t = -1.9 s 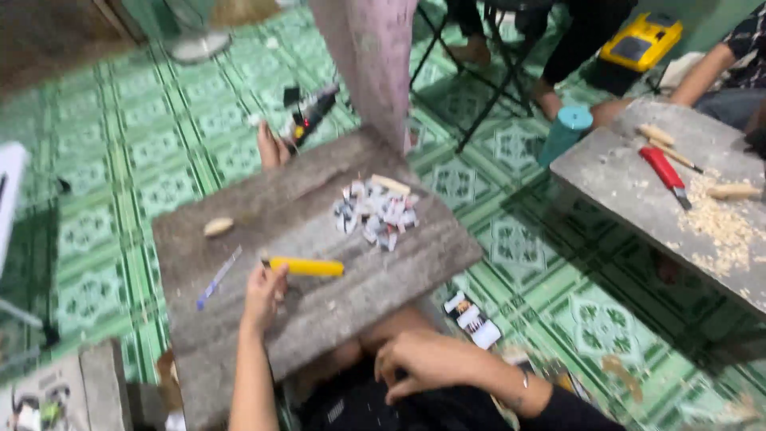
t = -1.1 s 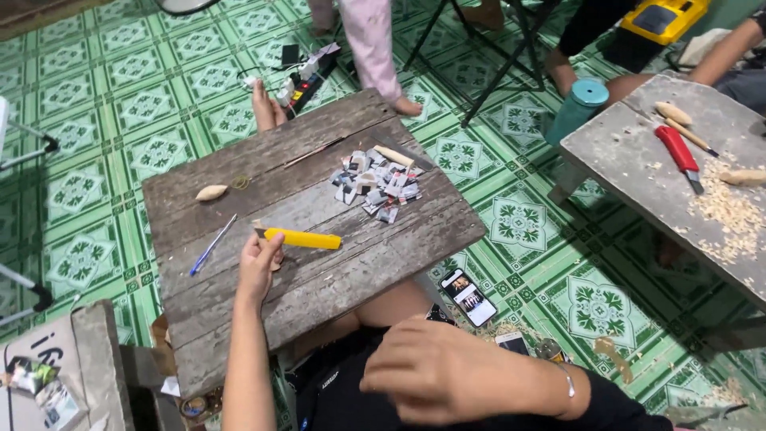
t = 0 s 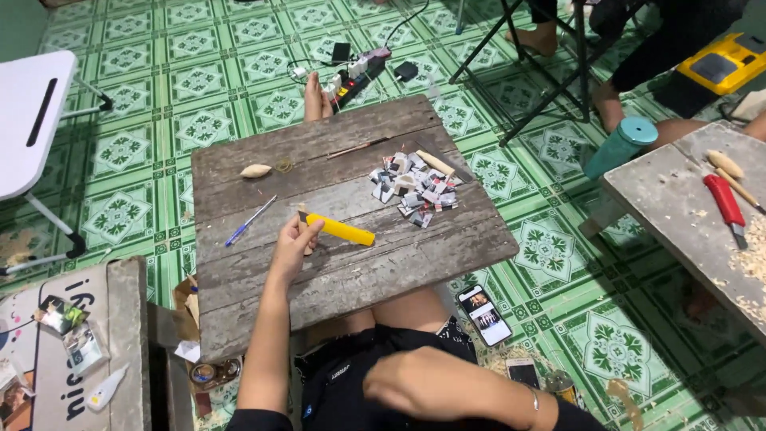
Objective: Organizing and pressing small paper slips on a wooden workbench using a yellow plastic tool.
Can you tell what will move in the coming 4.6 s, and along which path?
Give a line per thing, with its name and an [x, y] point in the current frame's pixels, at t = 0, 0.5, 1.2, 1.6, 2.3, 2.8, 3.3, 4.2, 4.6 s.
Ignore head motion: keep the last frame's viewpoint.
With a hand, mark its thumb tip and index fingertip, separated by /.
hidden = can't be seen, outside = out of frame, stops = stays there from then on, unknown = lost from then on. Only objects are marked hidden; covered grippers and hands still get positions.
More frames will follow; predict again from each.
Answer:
right hand: [390, 393]/[381, 384] [396, 338]/[429, 313] [399, 344]/[398, 332] [401, 337]/[398, 331] [415, 324]/[414, 320] [401, 320]/[421, 285] [408, 311]/[412, 283] [371, 335]/[371, 331] [337, 254]/[332, 217]

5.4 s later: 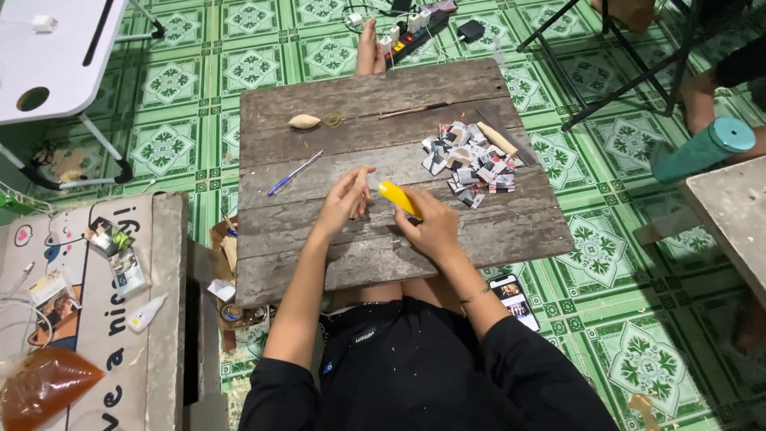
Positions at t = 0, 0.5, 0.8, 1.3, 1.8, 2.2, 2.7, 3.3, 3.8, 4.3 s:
left hand: [362, 179]/[372, 169] [375, 194]/[381, 179] [387, 203]/[386, 179] [388, 203]/[383, 180] [384, 199]/[380, 178] [385, 197]/[381, 183] [385, 198]/[381, 180] [388, 199]/[385, 179] [381, 196]/[376, 182] [384, 197]/[379, 182]

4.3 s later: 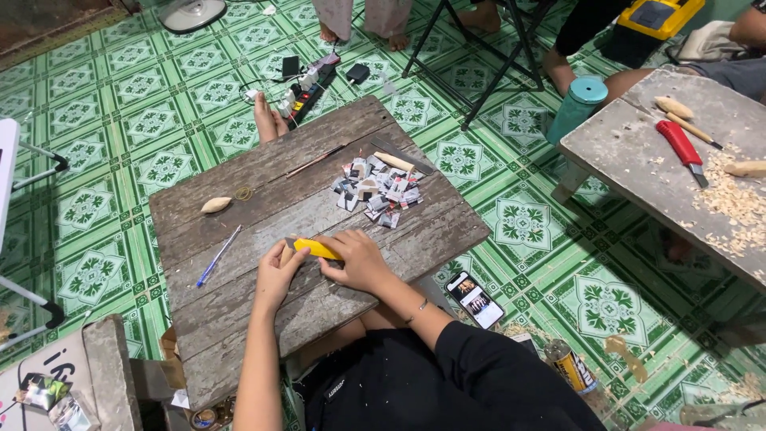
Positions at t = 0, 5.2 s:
yellow utility knife: [316, 248] [332, 249]
right hand: [319, 260]/[316, 238] outside

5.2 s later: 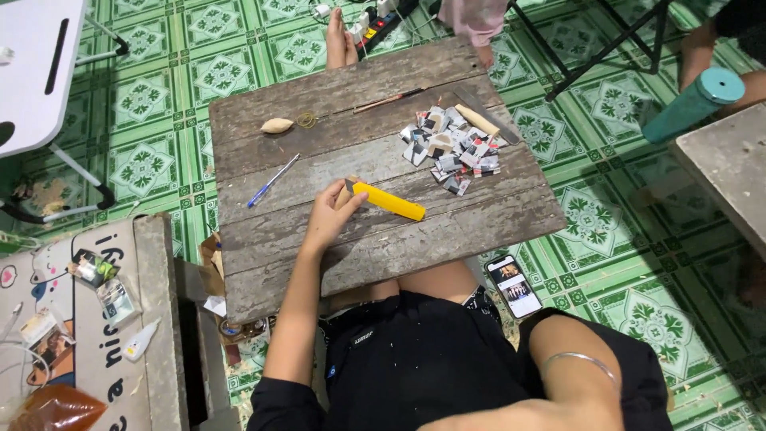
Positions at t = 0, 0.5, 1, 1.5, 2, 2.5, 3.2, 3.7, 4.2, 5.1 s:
yellow utility knife: [387, 201] [372, 193] [366, 197] [366, 196] [368, 191] [376, 188] [378, 187] [375, 186] [373, 200] [380, 205]
right hand: outside [374, 218]/[374, 183] [377, 212]/[369, 189] [379, 212]/[372, 190] [381, 206]/[378, 188] [390, 203]/[385, 176] [385, 201]/[389, 175] [384, 202]/[384, 175] [379, 216]/[377, 195] [384, 218]/[380, 196]

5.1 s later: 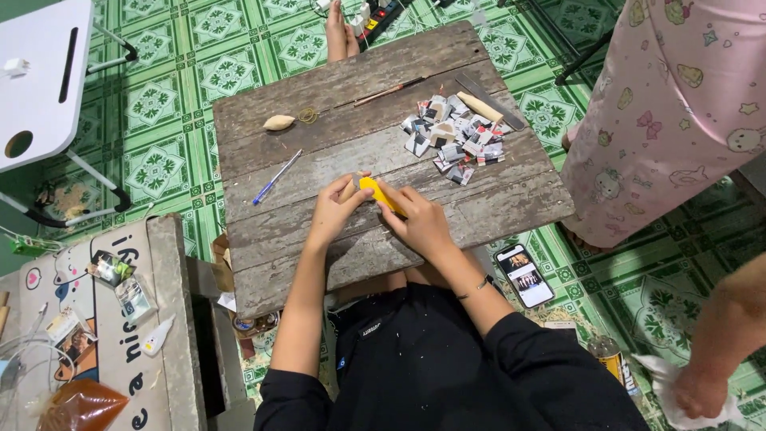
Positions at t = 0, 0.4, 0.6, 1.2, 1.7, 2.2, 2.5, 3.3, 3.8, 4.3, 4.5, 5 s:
left hand: [373, 192]/[366, 173] [373, 195]/[366, 173] [373, 194]/[366, 174] [350, 180]/[361, 171] [364, 190]/[365, 172] [368, 191]/[364, 173] [369, 190]/[363, 176] [368, 192]/[365, 173] [370, 188]/[364, 171] [369, 194]/[364, 175] [362, 192]/[357, 178] [365, 188]/[363, 161]
right hand: [383, 207]/[377, 185] [383, 209]/[377, 188] [382, 209]/[377, 189] [390, 196]/[391, 174] [382, 210]/[375, 189] [383, 211]/[377, 189] [385, 207]/[380, 186] [384, 209]/[379, 187] [384, 206]/[379, 185] [379, 209]/[376, 188] [377, 207]/[373, 186] [389, 199]/[393, 174]

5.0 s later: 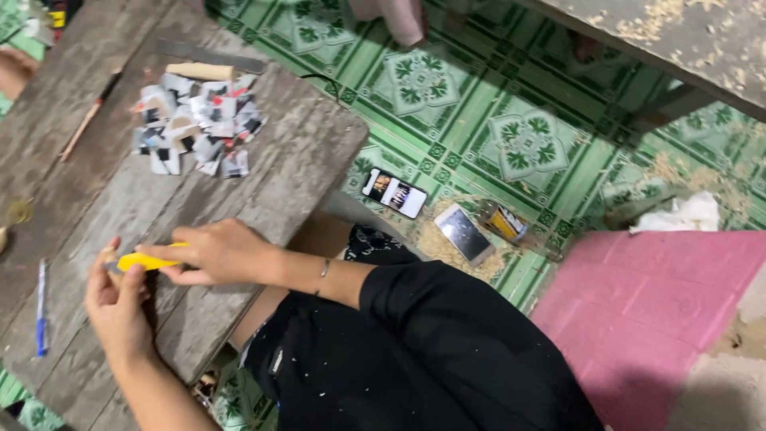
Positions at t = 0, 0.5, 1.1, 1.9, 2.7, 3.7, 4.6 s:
yellow utility knife: [146, 259] [145, 257] [149, 256] [145, 272] [150, 273] stops
left hand: [136, 269]/[113, 241] [134, 265]/[117, 252] [137, 266]/[127, 254] [147, 270]/[123, 260] [103, 283]/[109, 262] [133, 282]/[112, 263] [139, 279]/[119, 260]
right hand: [167, 264]/[137, 244] [165, 264]/[139, 242] [168, 266]/[139, 247] [158, 293]/[131, 275] [168, 285]/[141, 264] [169, 294]/[134, 277] [170, 299]/[134, 281]

